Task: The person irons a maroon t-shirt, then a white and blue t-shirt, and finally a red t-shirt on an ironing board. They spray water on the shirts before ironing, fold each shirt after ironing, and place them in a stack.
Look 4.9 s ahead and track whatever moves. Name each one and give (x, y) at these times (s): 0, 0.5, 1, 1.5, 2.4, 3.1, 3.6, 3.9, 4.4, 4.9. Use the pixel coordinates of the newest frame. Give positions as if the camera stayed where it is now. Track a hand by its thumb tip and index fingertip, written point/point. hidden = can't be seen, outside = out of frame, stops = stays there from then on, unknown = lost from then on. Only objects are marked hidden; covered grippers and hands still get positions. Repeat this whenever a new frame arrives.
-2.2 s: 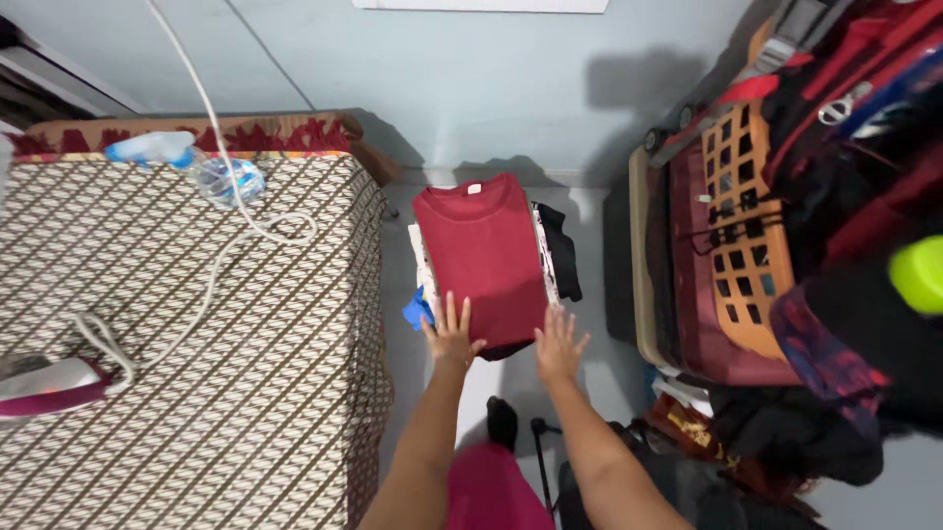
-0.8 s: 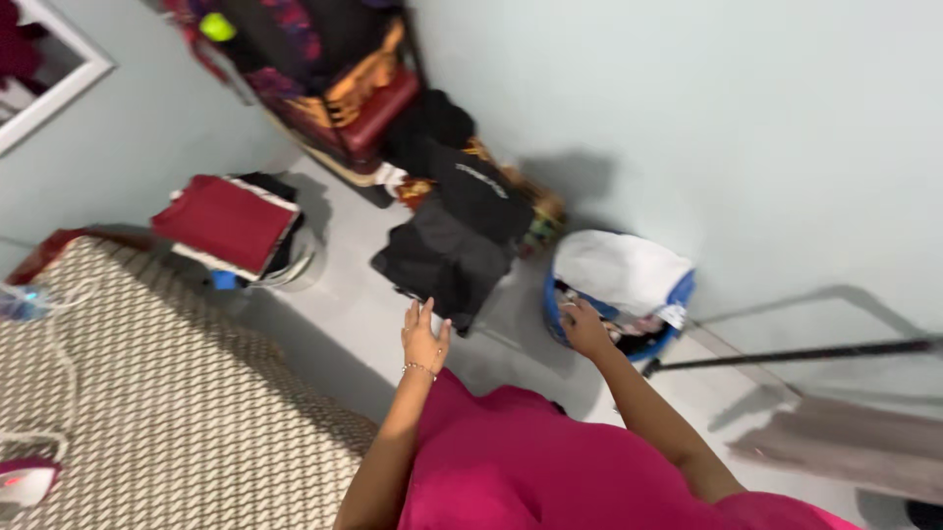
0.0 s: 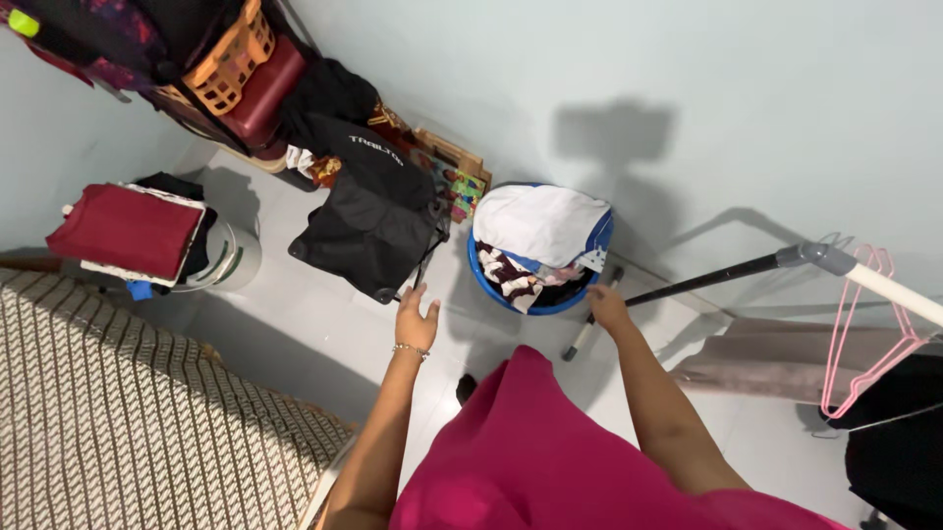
white and blue t-shirt: (541, 227) (541, 227) (576, 202) (609, 149) (246, 365) outside outside outside outside (4, 381)
left hand: (438, 301)/(423, 281) (456, 313)/(447, 301) (500, 290)/(493, 278) (505, 249)/(497, 237) (253, 321)/(245, 304) outside outside outside (14, 471)/(9, 465) outside
right hand: (581, 284)/(582, 275) (580, 278)/(583, 271) (611, 255)/(617, 260) (666, 169)/(663, 170) (241, 269)/(234, 269) outside outside outside outside outside/(16, 321)

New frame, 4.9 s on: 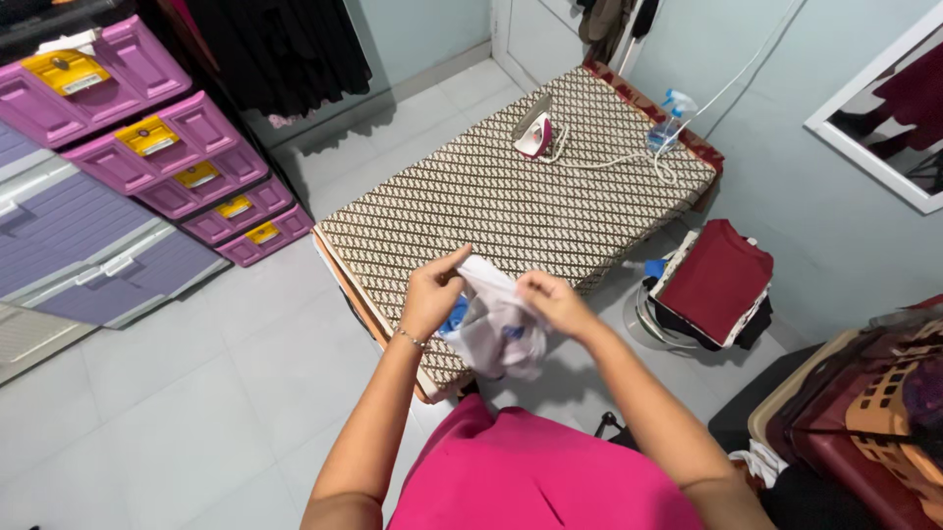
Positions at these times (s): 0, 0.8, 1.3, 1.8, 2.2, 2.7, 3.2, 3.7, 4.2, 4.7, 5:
white and blue t-shirt: (494, 321) (460, 278) (491, 234) (482, 190) (423, 139) (421, 142) (461, 219) (470, 226) (479, 227) stops
white and magenta iron: (535, 132) (535, 132) (535, 132) (535, 132) (535, 132) (535, 132) (535, 132) (535, 132) (535, 132) (536, 106) (532, 106)
left hand: (458, 277)/(469, 252) (470, 193)/(457, 199) (409, 220)/(406, 206) (331, 190)/(325, 179) (258, 124)/(250, 113) (331, 229)/(334, 213) (438, 321)/(442, 310) (474, 322)/(462, 315) (461, 246)/(457, 245) (475, 188)/(472, 188) (500, 141)/(498, 146)
right hand: (520, 294)/(517, 295) (469, 239)/(472, 215) (520, 150)/(513, 146) (619, 77)/(602, 70) (544, 18)/(529, 23) (567, 93)/(548, 87) (591, 186)/(569, 185) (598, 202)/(586, 205) (572, 176)/(568, 172) (541, 115)/(542, 115) (533, 116)/(540, 115)

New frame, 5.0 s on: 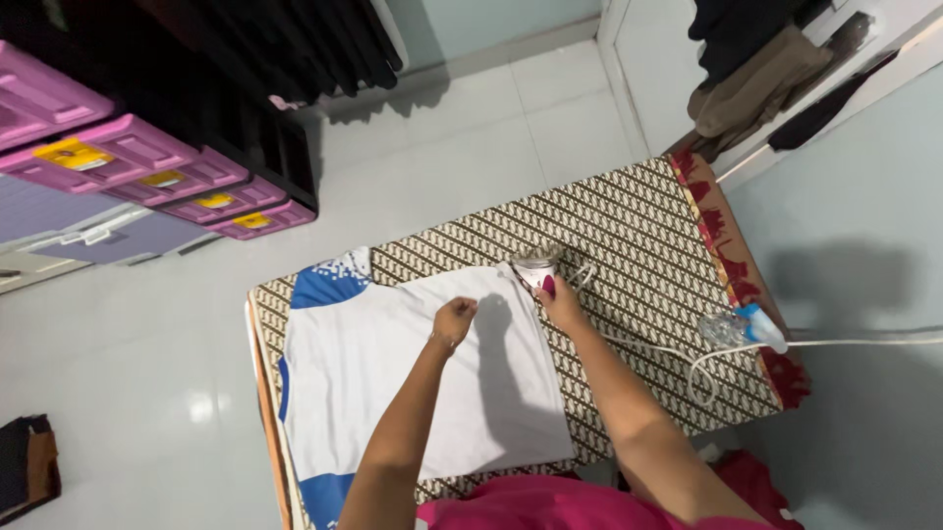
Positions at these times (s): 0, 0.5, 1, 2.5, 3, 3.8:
white and blue t-shirt: (420, 383) (383, 379) (386, 376) (426, 363) (428, 372) (428, 374)
white and magenta iron: (536, 272) (602, 239) (619, 247) stops
left hand: (475, 305)/(475, 304) (477, 260)/(463, 278) (481, 263)/(478, 261) (382, 508)/(370, 484) outside/(351, 516) (319, 514)/(311, 522)
right hand: (533, 285)/(546, 283) (600, 263)/(614, 259) (523, 352)/(536, 343) (563, 434)/(567, 432) (585, 439)/(593, 443) (569, 437)/(594, 433)

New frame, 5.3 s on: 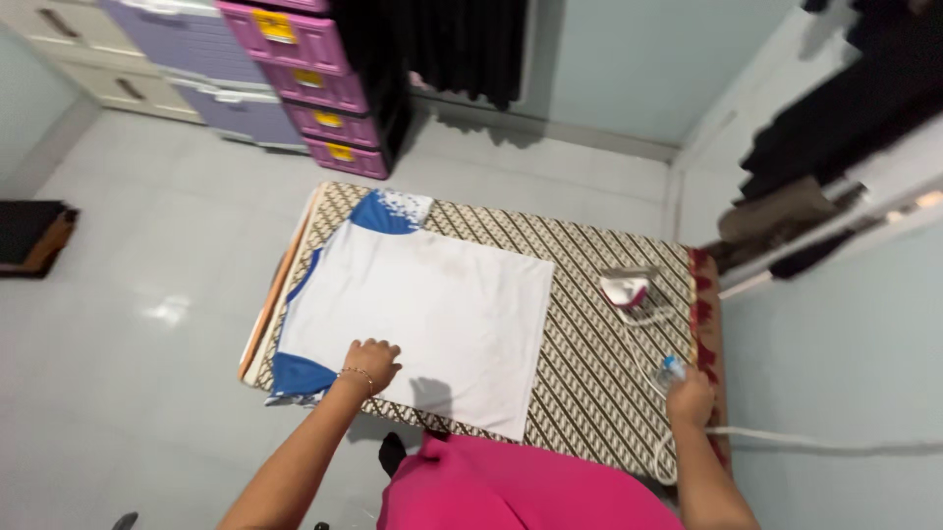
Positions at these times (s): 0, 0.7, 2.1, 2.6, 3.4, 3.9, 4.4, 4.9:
white and magenta iron: (626, 289) (626, 289) (626, 289) (626, 289) (626, 289) (626, 289) (621, 273) (496, 304)
clear spray bottle with blue nozzle: (672, 375) (466, 292) (501, 453) (469, 391) (607, 395) (629, 403) (680, 418) (680, 418)
left hand: (398, 367)/(395, 355) (464, 319)/(442, 281) (273, 365)/(277, 354) (279, 363)/(282, 354) (386, 349)/(383, 342) (440, 343)/(434, 337) (436, 369)/(428, 360) (455, 372)/(428, 329)
right hand: (677, 369)/(684, 354) (448, 307)/(465, 264) (440, 428)/(445, 415) (417, 371)/(423, 360) (600, 357)/(617, 367) (603, 359)/(619, 370) (614, 274)/(638, 276) (482, 304)/(498, 305)

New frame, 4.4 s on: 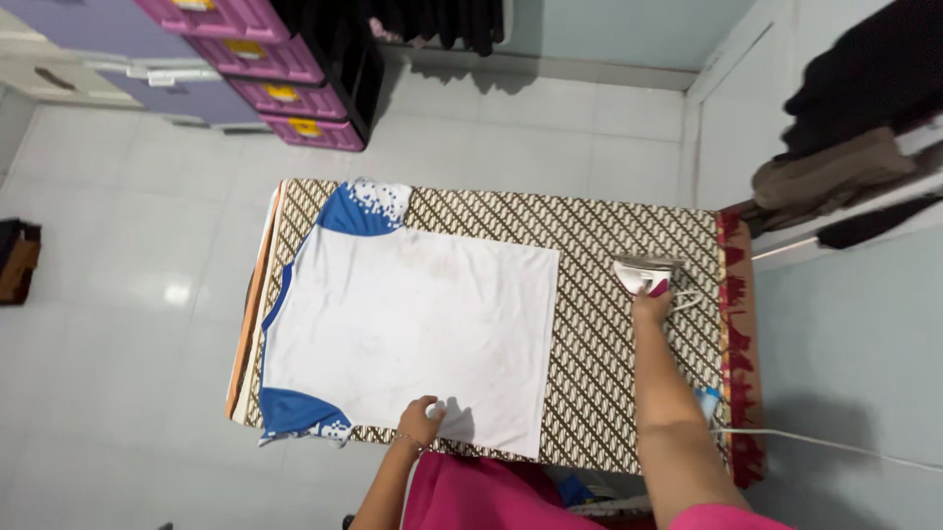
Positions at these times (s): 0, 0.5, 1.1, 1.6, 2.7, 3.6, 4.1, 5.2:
white and magenta iron: (645, 275) (504, 323) (569, 243) (520, 297) (293, 351) (296, 422) (375, 345) (526, 405)
left hand: (446, 408)/(436, 395) (467, 407)/(431, 358) (473, 407)/(435, 360) (474, 400)/(440, 358) (289, 433)/(277, 441) (252, 451)/(250, 453) (298, 405)/(295, 375) (408, 406)/(384, 370)
right hand: (637, 278)/(665, 277) (489, 327)/(507, 324) (555, 237)/(577, 238) (510, 296)/(532, 290) (279, 356)/(301, 345) (280, 433)/(301, 421) (358, 354)/(384, 346) (518, 399)/(545, 402)

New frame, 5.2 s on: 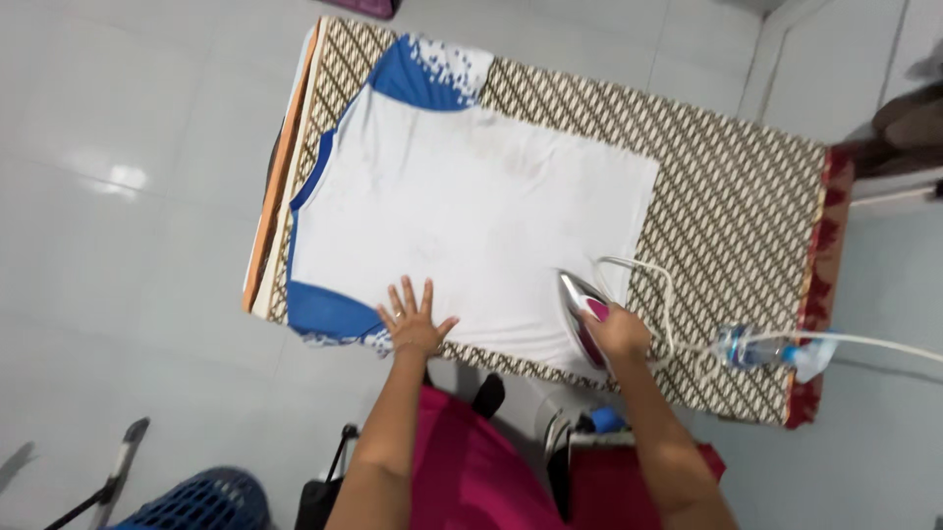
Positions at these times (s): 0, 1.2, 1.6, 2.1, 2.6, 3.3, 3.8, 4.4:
white and magenta iron: (589, 317) (462, 184) (368, 166) (360, 157) (328, 112) (438, 172) (503, 187) (660, 155)
left hand: (459, 317)/(429, 278) (385, 260)/(358, 225) (340, 253)/(288, 207) (342, 250)/(292, 208) (341, 249)/(293, 208) (339, 248)/(290, 205) (448, 211)/(425, 175) (483, 225)/(456, 183)
right hand: (582, 311)/(608, 314) (461, 191)/(487, 197) (367, 177)/(389, 176) (364, 155)/(389, 155) (330, 112)/(355, 113) (440, 179)/(458, 179) (501, 188)/(521, 192) (656, 149)/(674, 163)

